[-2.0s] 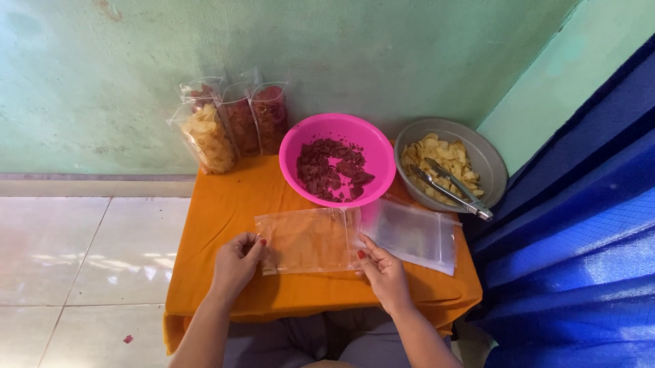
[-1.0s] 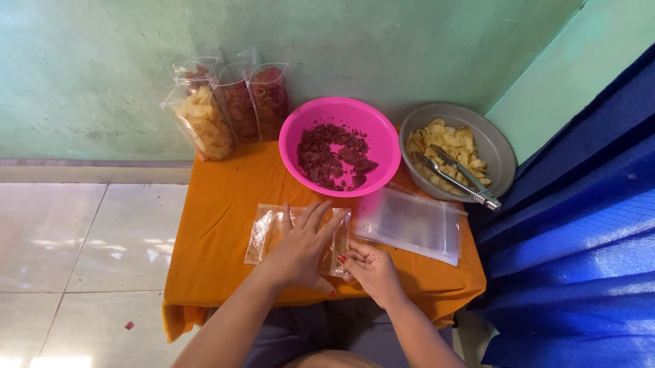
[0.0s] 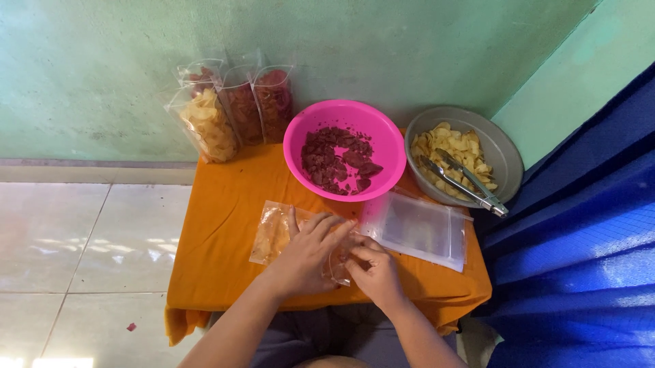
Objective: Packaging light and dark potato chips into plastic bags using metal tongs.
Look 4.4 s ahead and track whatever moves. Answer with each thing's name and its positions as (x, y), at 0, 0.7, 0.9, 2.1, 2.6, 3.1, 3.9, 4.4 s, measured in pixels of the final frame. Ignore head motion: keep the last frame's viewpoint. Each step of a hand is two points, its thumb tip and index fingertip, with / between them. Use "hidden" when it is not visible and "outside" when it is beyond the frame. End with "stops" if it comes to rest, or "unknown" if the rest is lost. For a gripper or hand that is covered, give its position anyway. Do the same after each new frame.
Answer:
left hand: (342, 280)/(353, 224) (271, 223)/(271, 215) (275, 224)/(275, 220) (262, 223)/(268, 233) (257, 219)/(261, 228) (262, 236)/(264, 246) (294, 285)/(278, 208) (317, 298)/(338, 218)
right hand: (346, 258)/(339, 245) (348, 276)/(350, 233) (346, 276)/(349, 234) (345, 267)/(339, 236) (344, 270)/(339, 231) (346, 268)/(332, 242) (349, 269)/(344, 242) (343, 277)/(334, 258)

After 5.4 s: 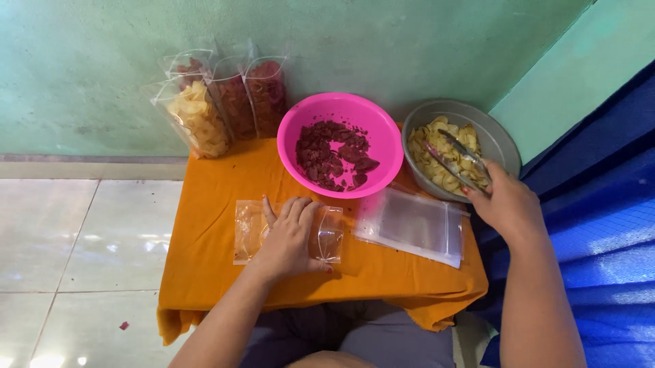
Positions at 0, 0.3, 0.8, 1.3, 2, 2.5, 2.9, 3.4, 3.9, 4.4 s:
clear plastic zip pouch: (289, 233) (290, 232) (294, 236) (305, 244) (301, 240) (302, 242) (299, 241) (292, 245) (278, 237) (282, 234)
metal tongs: (463, 167) (396, 248) (348, 249) (336, 253) (309, 246) (310, 248) (306, 244) (305, 244) (318, 250) (316, 255)
left hand: (331, 273)/(318, 205) (334, 271)/(321, 205) (332, 258)/(330, 225) (344, 265)/(339, 234) (332, 259)/(336, 242) (336, 267)/(339, 242) (330, 264)/(335, 245) (317, 291)/(333, 226) (305, 259)/(313, 225) (303, 256)/(317, 222)
right hand: (468, 192)/(483, 163) (413, 266)/(406, 234) (381, 272)/(384, 227) (389, 275)/(380, 259) (351, 278)/(350, 260) (349, 277)/(352, 264) (338, 275)/(344, 264) (342, 270)/(345, 256) (365, 276)/(365, 254) (345, 280)/(338, 241)

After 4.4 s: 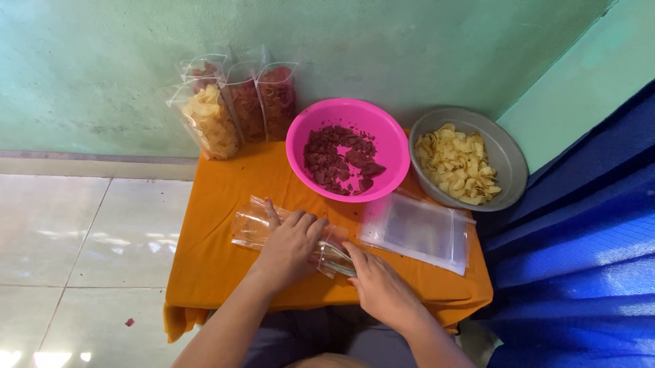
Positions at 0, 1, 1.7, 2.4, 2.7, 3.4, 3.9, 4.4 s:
clear plastic zip pouch: (290, 235) (296, 220) (297, 217) (295, 210) (298, 208) (308, 220) (306, 218) (314, 213)
metal tongs: (322, 257) (495, 198) (490, 180) (456, 196) (400, 214) (504, 164) (497, 167) (501, 169)
light potato chip: hidden hidden hidden (400, 165) (329, 207) (277, 209) (273, 208) hidden
left hand: (309, 257)/(324, 224) (346, 248)/(321, 205) (328, 237)/(322, 202) (344, 226)/(304, 182) (344, 226)/(305, 179) (344, 241)/(333, 210) (348, 233)/(329, 202) (346, 244)/(310, 188)
right hand: (350, 282)/(344, 244) (502, 220)/(516, 200) (495, 191)/(504, 174) (475, 223)/(475, 190) (423, 239)/(415, 205) (502, 181)/(517, 185) (507, 187)/(499, 185) (505, 188)/(513, 180)

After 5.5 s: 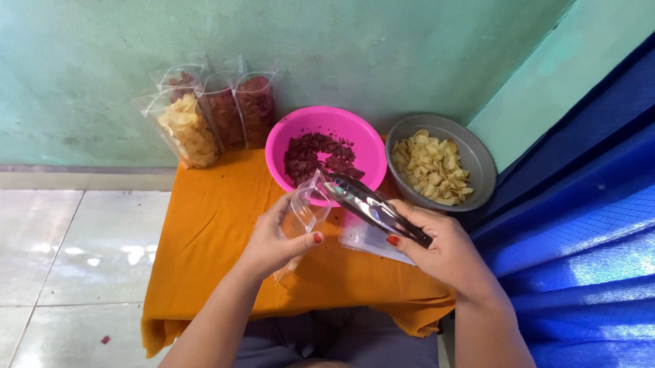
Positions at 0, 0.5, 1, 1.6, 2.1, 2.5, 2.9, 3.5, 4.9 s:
clear plastic zip pouch: (298, 225) (293, 217) (287, 221) (284, 218) (297, 216) (286, 211) (273, 210) (288, 218) (284, 222)
metal tongs: (379, 210) (471, 169) (465, 175) (465, 173) (386, 214) (405, 221) (412, 254) (411, 225) (460, 179)
light potato chip: hidden hidden hidden hidden (326, 189) (371, 228) (377, 237) (367, 186) hidden
left hand: (324, 240)/(305, 191) (329, 243)/(299, 186) (326, 236)/(305, 195) (320, 236)/(292, 189) (329, 244)/(295, 187) (321, 236)/(283, 181) (293, 223)/(274, 183) (310, 236)/(294, 190) (321, 237)/(306, 208)
right hand: (390, 238)/(389, 201) (477, 195)/(494, 169) (461, 190)/(478, 190) (474, 193)/(478, 180) (404, 240)/(398, 208) (418, 256)/(417, 215) (430, 277)/(429, 243) (423, 252)/(426, 222) (458, 195)/(469, 180)

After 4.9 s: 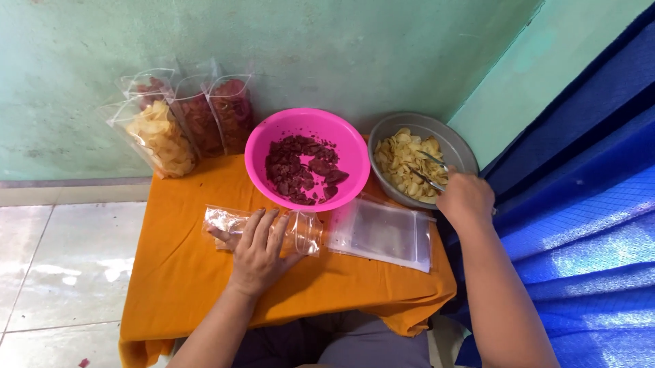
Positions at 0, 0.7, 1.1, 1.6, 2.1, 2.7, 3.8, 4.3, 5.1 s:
clear plastic zip pouch: (264, 231) (260, 228) (260, 223) (266, 221) (255, 232) (257, 235) (285, 221) (280, 222) (231, 226)
metal tongs: (441, 177) (437, 171) (435, 178) (347, 223) (444, 178) (426, 173) (397, 217) (356, 233) (388, 247)
small bunch of light potato chips: hidden hidden hidden hidden hidden hidden (333, 179) (296, 199) hidden
left hand: (304, 244)/(285, 215) (303, 245)/(280, 214) (295, 237)/(263, 198) (305, 243)/(256, 194) (300, 257)/(282, 205) (300, 253)/(284, 215) (320, 239)/(267, 192) (315, 239)/(258, 195) (253, 248)/(211, 195)
right hand: (439, 193)/(450, 178) (440, 184)/(450, 172) (440, 205)/(448, 186) (357, 248)/(358, 214) (454, 197)/(459, 175) (428, 185)/(432, 183) (406, 250)/(406, 219) (369, 260)/(367, 224) (394, 273)/(399, 244)

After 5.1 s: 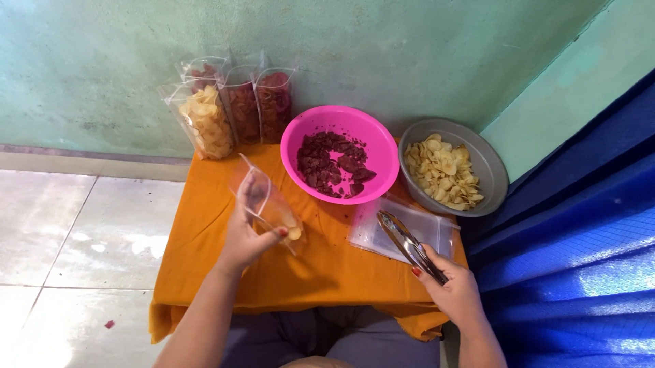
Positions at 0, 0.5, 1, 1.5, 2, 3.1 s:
clear plastic zip pouch: (268, 206) (303, 208) (289, 192) (301, 195) (300, 199) (316, 192)
metal tongs: (412, 247) (408, 247) (407, 245) (407, 242) (408, 242) (365, 199)
left hand: (287, 229)/(253, 176) (313, 266)/(282, 196) (309, 241)/(267, 203) (304, 239)/(269, 210) (268, 227)/(275, 215) (284, 227)/(284, 228)
right hand: (416, 273)/(423, 246) (416, 262)/(423, 245) (413, 263)/(425, 242) (409, 261)/(425, 240) (412, 261)/(426, 241) (341, 232)/(346, 212)

